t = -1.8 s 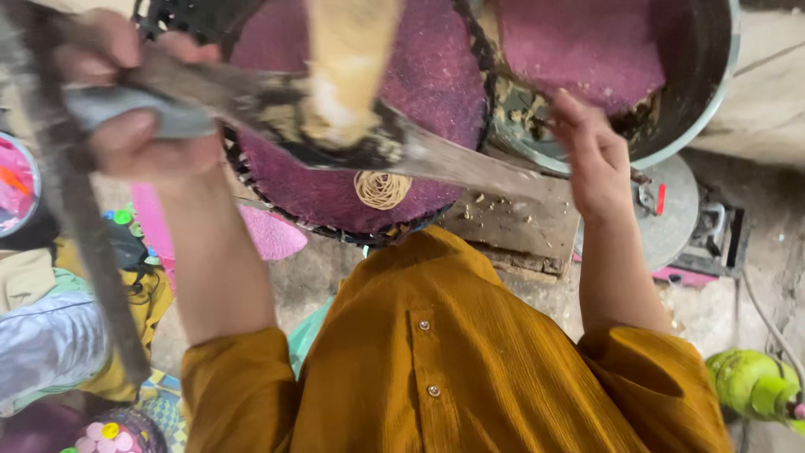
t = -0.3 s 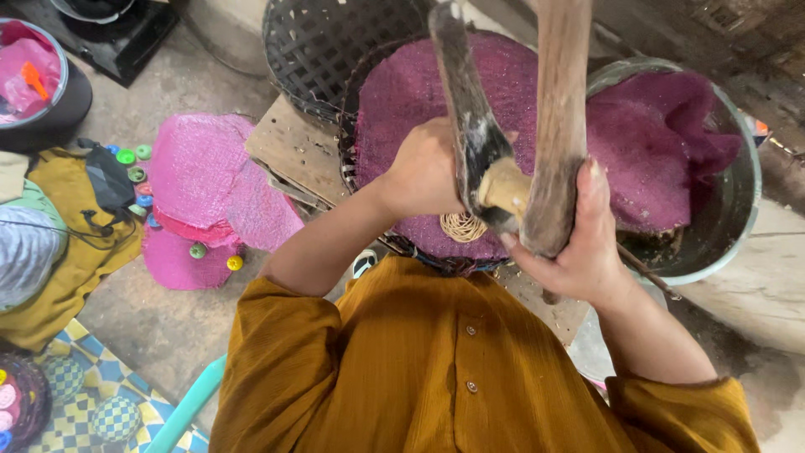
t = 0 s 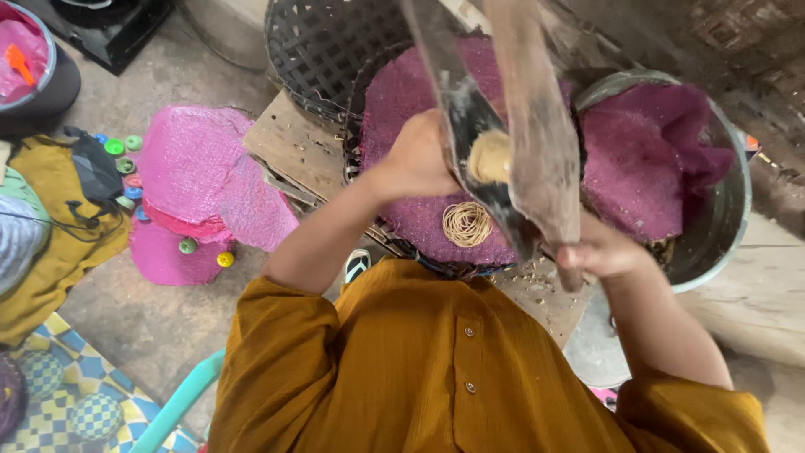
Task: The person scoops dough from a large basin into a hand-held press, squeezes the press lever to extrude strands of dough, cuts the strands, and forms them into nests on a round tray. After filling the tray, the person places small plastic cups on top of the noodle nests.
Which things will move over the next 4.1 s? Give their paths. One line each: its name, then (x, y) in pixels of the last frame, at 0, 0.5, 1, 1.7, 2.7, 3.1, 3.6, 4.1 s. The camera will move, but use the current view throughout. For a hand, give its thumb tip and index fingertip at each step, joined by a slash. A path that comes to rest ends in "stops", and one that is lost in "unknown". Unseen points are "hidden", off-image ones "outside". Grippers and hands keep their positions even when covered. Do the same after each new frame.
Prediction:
dark wooden press handle with metal barrel: (475, 148) (470, 175) (461, 162) (417, 180) (466, 147) (480, 141) (458, 135) (468, 152)
wooden press handle with white plunger: (538, 145) (538, 143) (508, 147) (468, 184) (510, 145) (522, 140) (503, 144) (511, 169)
left hand: (499, 182)/(501, 127) (408, 32)/outside (336, 21)/(385, 40) (275, 36)/(328, 59) outside outside outside (395, 8)/(445, 6)
right hand: (562, 255)/(514, 183) (609, 219)/(521, 217) (574, 222)/(541, 209) (536, 258)/(515, 234) (563, 198)/(534, 200) (566, 206)/(560, 210) (549, 211)/(550, 197) (546, 226)/(548, 209)

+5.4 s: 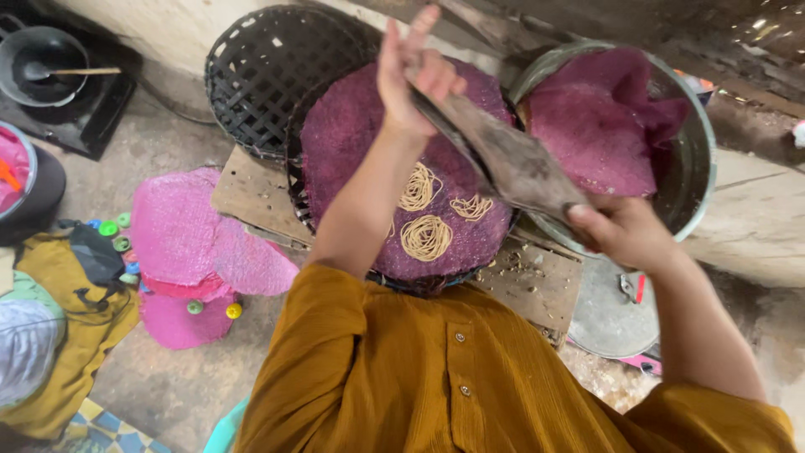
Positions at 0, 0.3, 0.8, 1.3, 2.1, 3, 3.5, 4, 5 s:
dark wooden press handle with metal barrel: (478, 164) (484, 184) (470, 205) (473, 182) hidden (541, 168) (538, 162) (498, 110) (411, 130)
wooden press handle with white plunger: (518, 166) (528, 190) (511, 210) (507, 188) (293, 201) (524, 184) (576, 165) (613, 151) (584, 138)
long brown wooden spatula: hidden hidden (588, 230) (588, 230) (588, 230) (588, 230) (588, 230) (606, 226) (638, 219)
left hand: (383, 25)/(432, 15) (390, 45)/(436, 39) (379, 67)/(426, 76) (400, 48)/(447, 50) (343, 191)/(330, 159) (526, 167)/(521, 149) (537, 179)/(536, 160) (514, 74)/(558, 83) (488, 137)/(481, 107)
right hand: (572, 214)/(576, 230) (577, 232)/(583, 217) (560, 255)/(556, 234) (546, 235)/(556, 225) (462, 214)/(455, 197) (535, 174)/(555, 131) unknown

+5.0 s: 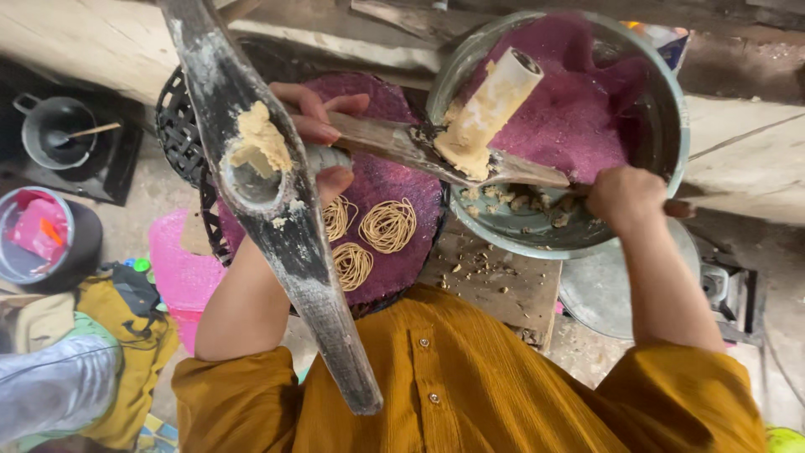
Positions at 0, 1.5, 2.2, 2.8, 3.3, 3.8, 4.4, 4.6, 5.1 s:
dark wooden press handle with metal barrel: (258, 182) (221, 223) (204, 257) (214, 254) (189, 285) (167, 329) (197, 280) (197, 277) (241, 261)
wooden press handle with white plunger: (463, 151) (422, 178) (417, 212) (422, 251) (402, 248) (371, 241) (405, 220) (409, 219) (426, 215)
round magenta mesh cover cloth: (566, 101) (545, 127) (687, 117) outside outside (608, 10) (585, 29) (580, 43) (575, 55)
long brown wooden spatula: (616, 199) (579, 192) stops
left hand: (358, 168)/(334, 142) (315, 213)/(292, 185) (300, 251)/(275, 220) (305, 261)/(288, 236) (287, 279)/(260, 249) (264, 302)/(233, 282) (285, 278)/(258, 247) (288, 287)/(266, 250) (330, 257)/(304, 230)
right hand: (597, 191)/(607, 189) (524, 177)/(527, 172) (688, 157)/(698, 157) outside outside (523, 117)/(523, 83) (514, 93)/(528, 48) (511, 97)/(520, 63) (523, 114)/(532, 78)

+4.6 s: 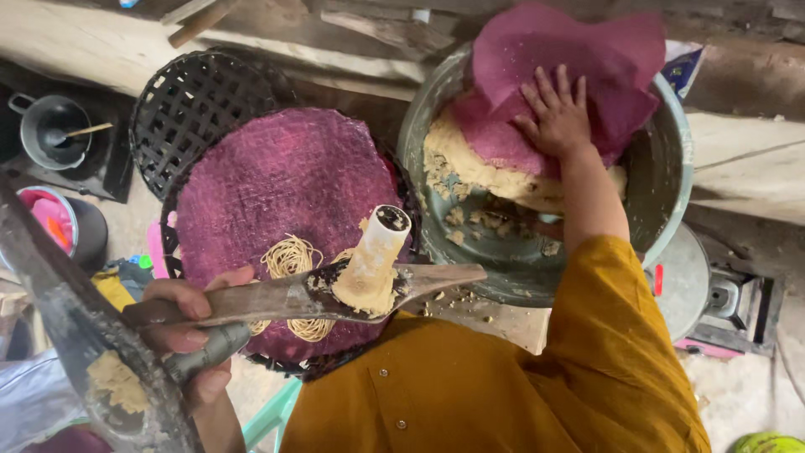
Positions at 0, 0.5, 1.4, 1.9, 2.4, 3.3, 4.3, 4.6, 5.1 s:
dark wooden press handle with metal barrel: (113, 384) (170, 353) (294, 246) (267, 262) (250, 284) (270, 291) (489, 173) (494, 172) (489, 177)
wooden press handle with white plunger: (365, 284) (383, 281) (434, 266) (420, 268) (406, 283) (413, 301) (488, 267) (491, 257) (479, 263)
round magenta mesh cover cloth: (560, 86) (548, 119) (536, 155) stops
long brown wooden spatula: (547, 229) (547, 229) (649, 229) (569, 196) (547, 239) (572, 289) hidden hidden hidden
scooped lump of beige dough: hidden hidden hidden hidden (493, 203) (501, 221) (479, 204) (509, 148) (497, 181)
left hand: (224, 374)/(197, 339) (276, 330)/(242, 311) (363, 254)/(339, 210) (347, 263)/(327, 240) (333, 285)/(307, 265) (343, 302)/(325, 263) (491, 184)/(483, 150) stops
right hand: (502, 111)/(514, 70) (515, 129)/(527, 88) (643, 198)/(648, 202) (558, 176)/(564, 174) (532, 215)/(536, 211) (552, 249)/(560, 243) (591, 233)/(589, 220) (732, 200)/(793, 184) (625, 206)/(630, 191)

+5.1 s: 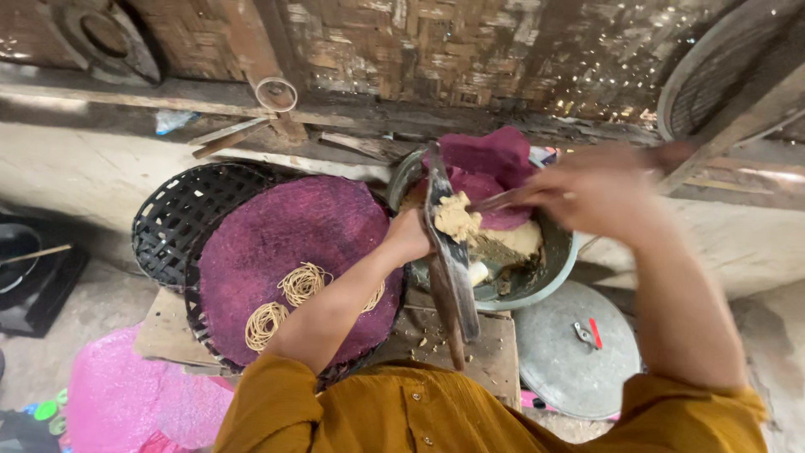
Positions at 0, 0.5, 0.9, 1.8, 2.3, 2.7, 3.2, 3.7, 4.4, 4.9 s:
dark wooden press handle with metal barrel: (448, 233) (461, 235) (438, 224) (448, 218) (437, 219) (433, 216) (453, 232) (453, 218) (454, 220) (418, 188)
wooden press handle with white plunger: (450, 302) (450, 295) (450, 289) (455, 289) (447, 294) (455, 288) (442, 297) (449, 275) (453, 290) (448, 275)
long brown wooden spatula: (579, 180) (554, 194) (598, 184) (590, 190) (598, 181) (580, 192) (533, 197) (496, 217) (516, 225) (552, 272)
scooped lump of beige dough: (457, 218) (465, 216) (439, 201) (449, 197) (440, 199) (436, 198) (454, 215) (449, 200) (456, 203) (413, 173)
left hand: (450, 231)/(441, 215) (454, 230)/(447, 222) (438, 221)/(429, 207) (451, 218)/(442, 204) (445, 219)/(441, 208) (444, 212)/(441, 198) (447, 230)/(439, 223) (447, 208)/(438, 199) (459, 221)/(451, 204) (424, 190)/(420, 175)
right hand: (532, 194)/(532, 187) (502, 216)/(519, 207) (560, 196)/(582, 180) (552, 205)/(576, 191) (545, 193)/(561, 181) (548, 203)/(571, 191) (479, 218)/(499, 211) (501, 216)/(510, 218) (509, 226)/(521, 232) (546, 263)/(559, 255)

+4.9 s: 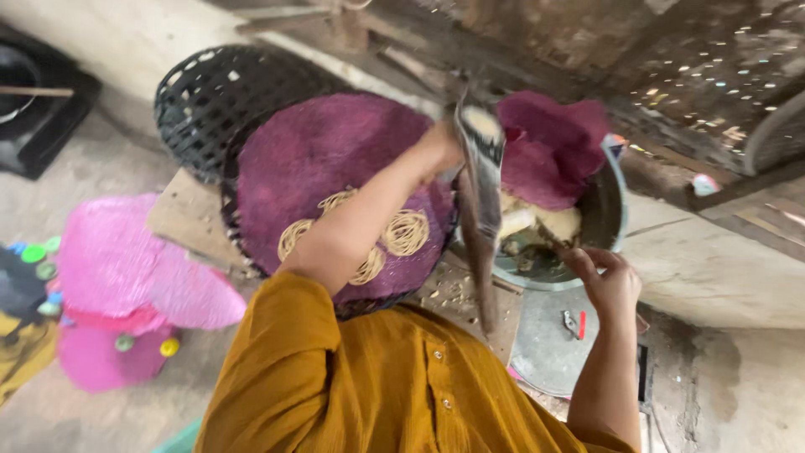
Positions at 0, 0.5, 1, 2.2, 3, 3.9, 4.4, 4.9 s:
dark wooden press handle with metal barrel: (481, 141) (346, 154) (344, 192) (311, 188) (286, 173) (297, 182) (330, 153) (337, 143)
wooden press handle with white plunger: (482, 239) (484, 260) (436, 193) (362, 139) (321, 151) (340, 178) (368, 136) (367, 123)
scooped lump of beige dough: (481, 123) (346, 145) hidden hidden hidden hidden hidden hidden
left hand: (488, 145)/(485, 127) (364, 197)/(384, 82) (365, 220)/(368, 166) (224, 93)/outside (93, 53)/(143, 56) (149, 75)/(185, 90) (159, 11)/outside (165, 12)/outside
right hand: (576, 254)/(590, 250) (546, 281)/(458, 235) (414, 251)/(457, 161) (430, 197)/(377, 196) (397, 205)/(385, 192) (397, 223)/(387, 204) (417, 178)/(408, 174) (413, 167)/(411, 166)

